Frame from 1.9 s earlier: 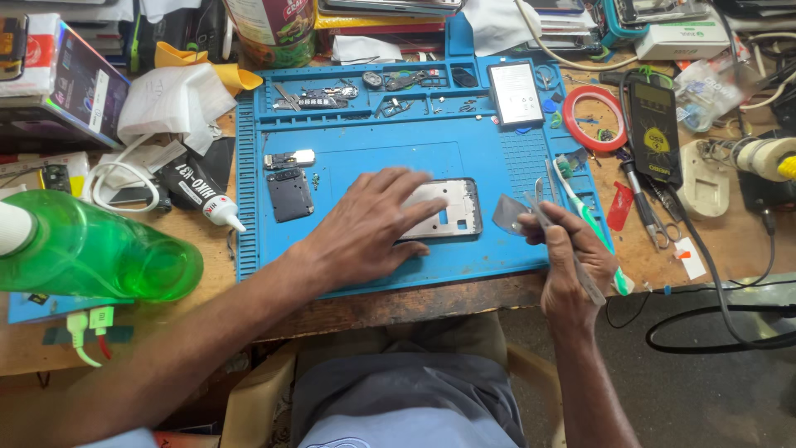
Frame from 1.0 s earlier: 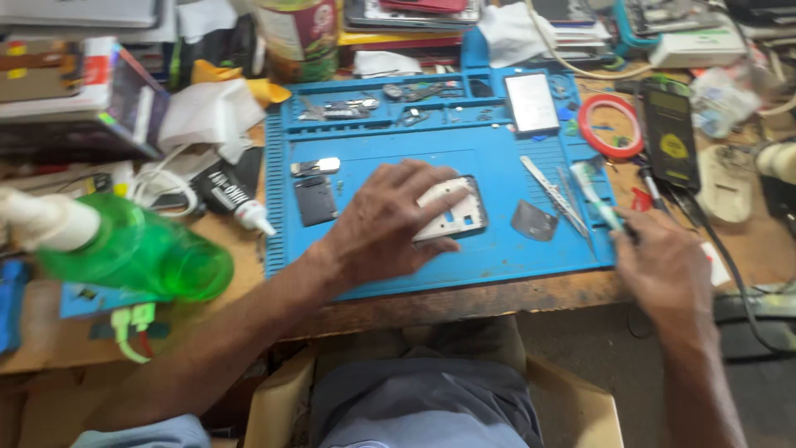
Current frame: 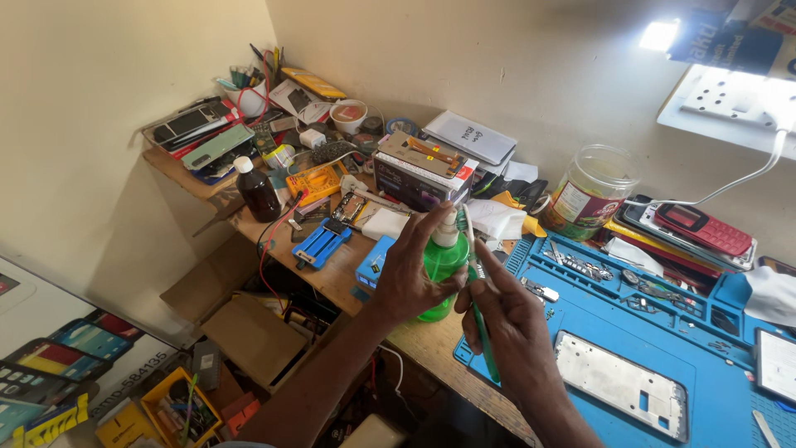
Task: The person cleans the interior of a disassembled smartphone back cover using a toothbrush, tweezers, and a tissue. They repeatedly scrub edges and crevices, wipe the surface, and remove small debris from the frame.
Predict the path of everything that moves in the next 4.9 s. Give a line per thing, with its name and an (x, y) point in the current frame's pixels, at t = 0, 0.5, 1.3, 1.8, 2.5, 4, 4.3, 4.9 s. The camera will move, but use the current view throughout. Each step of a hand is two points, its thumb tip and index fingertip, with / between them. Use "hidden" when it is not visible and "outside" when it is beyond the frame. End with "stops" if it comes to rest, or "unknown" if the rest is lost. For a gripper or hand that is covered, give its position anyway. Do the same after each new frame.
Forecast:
silver and black smartphone frame: (619, 383) (619, 383) (619, 383) (607, 394) stops
green and white toothbrush: (479, 299) (472, 301) (589, 356) outside outside outside outside outside
left hand: (468, 271)/(444, 204) (466, 276)/(441, 211) (488, 329)/(481, 282) (608, 435)/(635, 415) stops
right hand: (477, 285)/(479, 244) (473, 283)/(465, 244) (589, 389)/(599, 345) outside outside outside/(696, 443) outside/(709, 445) outside

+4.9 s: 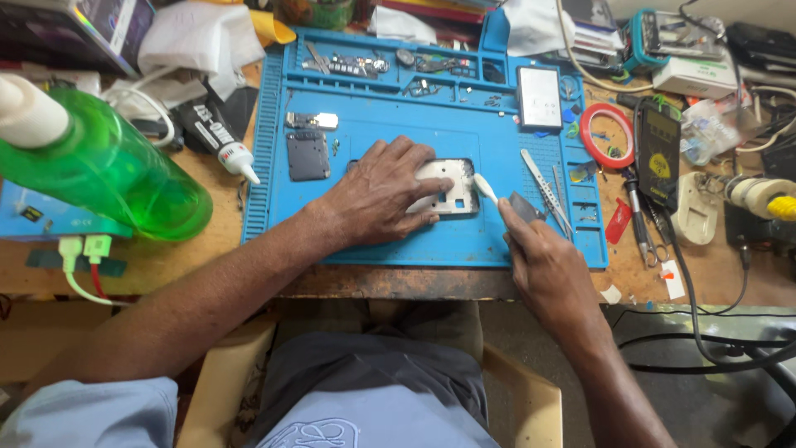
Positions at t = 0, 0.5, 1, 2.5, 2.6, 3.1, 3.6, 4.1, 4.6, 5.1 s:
silver and black smartphone frame: (419, 188) (409, 188) (429, 197) (405, 193) stops
green and white toothbrush: (512, 224) (551, 224) (610, 209) stops
metal tweezers: (546, 192) (546, 192) (564, 194) (506, 220) (505, 218) (506, 216) (506, 217) (497, 219) (487, 183) (485, 184)
left hand: (432, 218)/(447, 187) (426, 219)/(441, 186) (437, 231)/(459, 179) (424, 225)/(427, 196) (424, 225)/(428, 196) (428, 226)/(428, 196) (428, 228)/(433, 195) (424, 225)/(433, 196) (426, 226)/(434, 198) (426, 230)/(437, 201)
right hand: (506, 241)/(500, 205) (546, 250)/(543, 209) (568, 230)/(570, 207) (487, 221)/(491, 208) (487, 222)/(489, 208) (488, 220)/(492, 207) (487, 223)/(491, 209) (482, 207)/(482, 194) (472, 191)/(473, 179) (472, 181)/(474, 169)

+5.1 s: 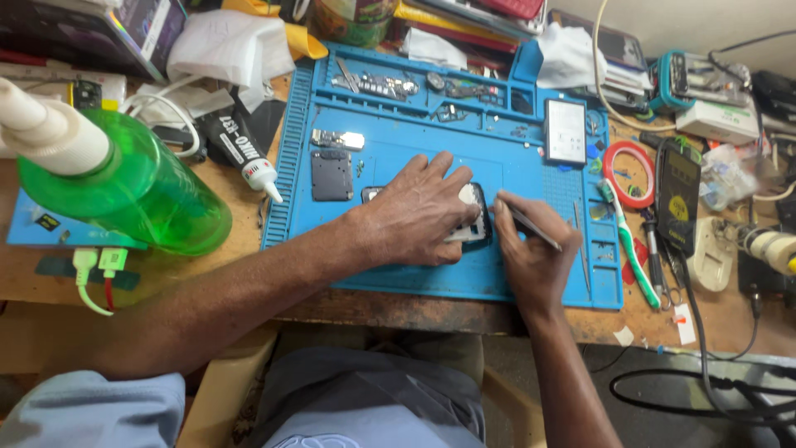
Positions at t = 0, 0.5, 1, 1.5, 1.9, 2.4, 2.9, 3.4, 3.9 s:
silver and black smartphone frame: (427, 214) (428, 221) (428, 223) (436, 228) stops
metal tweezers: (526, 224) (545, 222) (539, 221) (531, 221) (524, 219) (515, 225) (514, 206) (519, 201) (523, 198)
left hand: (446, 251)/(458, 222) (441, 257)/(469, 225) (443, 257)/(468, 225) (460, 256)/(456, 210) (457, 272)/(446, 213) (456, 266)/(448, 212) (449, 274)/(440, 220) (448, 272)/(438, 223) (447, 264)/(439, 222)
right hand: (499, 206)/(503, 194) (513, 206)/(514, 196) (507, 202)/(506, 193) (503, 203)/(504, 191) (496, 204)/(500, 188) (489, 207)/(495, 191) (490, 198)/(492, 185) (489, 194)/(494, 186) (490, 192)/(496, 187)

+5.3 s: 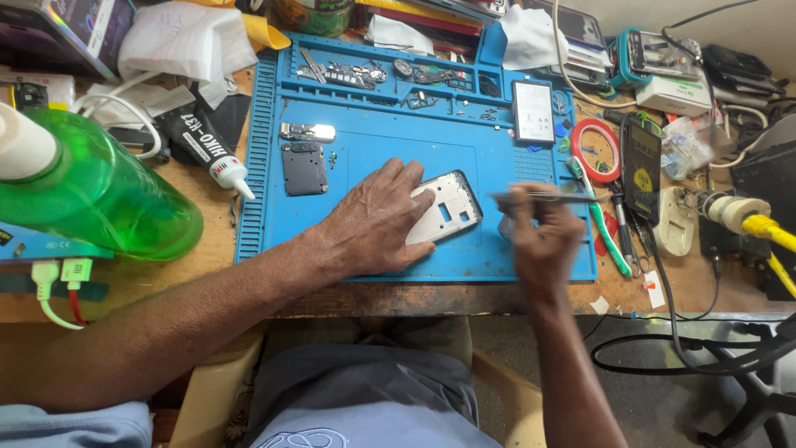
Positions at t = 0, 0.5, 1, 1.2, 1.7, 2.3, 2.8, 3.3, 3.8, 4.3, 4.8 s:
green and white toothbrush: (598, 217) (611, 214) (524, 251) (512, 238) (501, 232) (492, 230) (499, 227) (505, 261) (498, 244) (492, 223) (491, 215)
left hand: (425, 245)/(414, 205) (432, 248)/(451, 203) (433, 238)/(447, 208) (432, 242)/(437, 217) (431, 244)/(436, 214) (435, 244)/(439, 216) (435, 245)/(441, 218) (432, 244)/(443, 212) (434, 241)/(451, 206) stops
right hand: (520, 185)/(515, 185) (607, 222)/(618, 205) (537, 285)/(522, 248) (524, 270)/(503, 226) (520, 272)/(498, 224) (508, 273)/(493, 223) (509, 282)/(499, 234) (514, 288)/(495, 237) (508, 273)/(496, 226) (503, 277)/(493, 232) (497, 258)/(488, 214)

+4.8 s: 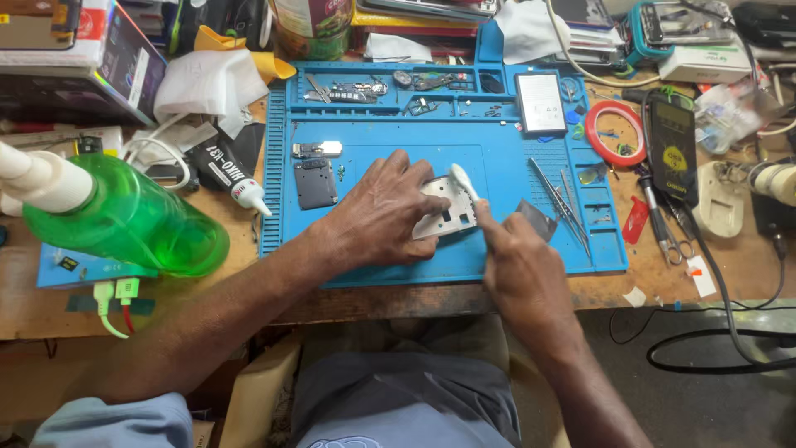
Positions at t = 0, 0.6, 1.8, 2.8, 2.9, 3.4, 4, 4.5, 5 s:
silver and black smartphone frame: (420, 214) (419, 223) (417, 216) (417, 217) (416, 214) (418, 217) (419, 215) (418, 218) (403, 215)
green and white toothbrush: (486, 214) (505, 213) (510, 252) (498, 267) (498, 262) (497, 263) (515, 253) (590, 209) (576, 217)
metal tweezers: (557, 199) (557, 199) (557, 199) (557, 199) (557, 199) (557, 199) (557, 199) (557, 199) (543, 182)
left hand: (427, 249)/(443, 215) (424, 252)/(442, 218) (422, 243)/(440, 210) (424, 247)/(438, 211) (424, 249)/(438, 211) (424, 248)/(436, 212) (422, 246)/(437, 211) (422, 246)/(440, 206) (406, 244)/(431, 210)
right hand: (498, 257)/(484, 214) (510, 246)/(491, 209) (537, 293)/(518, 250) (508, 304)/(494, 264) (510, 301)/(493, 259) (510, 306)/(493, 263) (532, 288)/(516, 249) (559, 231)/(564, 211) (535, 202)/(549, 171)

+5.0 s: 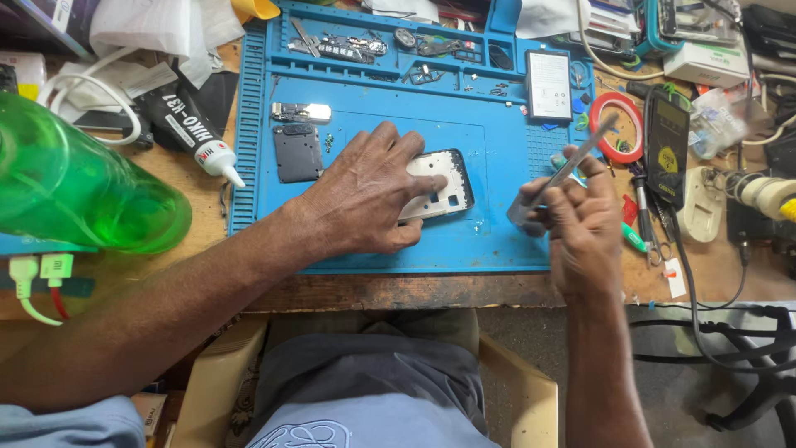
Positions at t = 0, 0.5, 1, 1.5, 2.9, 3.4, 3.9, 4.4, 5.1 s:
silver and black smartphone frame: (408, 189) (398, 162) (397, 164) (397, 164) (400, 162) stops
metal tweezers: (566, 171) (530, 160) (517, 176) (513, 179) (515, 179) (516, 164) (511, 178) (515, 179) (509, 189)
left hand: (409, 222)/(440, 187) (410, 202)/(432, 179) (410, 203)/(431, 181) (413, 201)/(428, 182) (413, 198)/(431, 180) (414, 201)/(440, 181) (415, 193)/(436, 178) (415, 190)/(416, 178) (416, 191)/(416, 178)
right hand: (550, 190)/(567, 158) (494, 184)/(498, 166) (481, 194)/(484, 181) (480, 196)/(483, 182) (481, 190)/(482, 179) (484, 184)/(486, 172) (481, 195)/(482, 184) (476, 196)/(485, 187) (470, 198)/(480, 190)

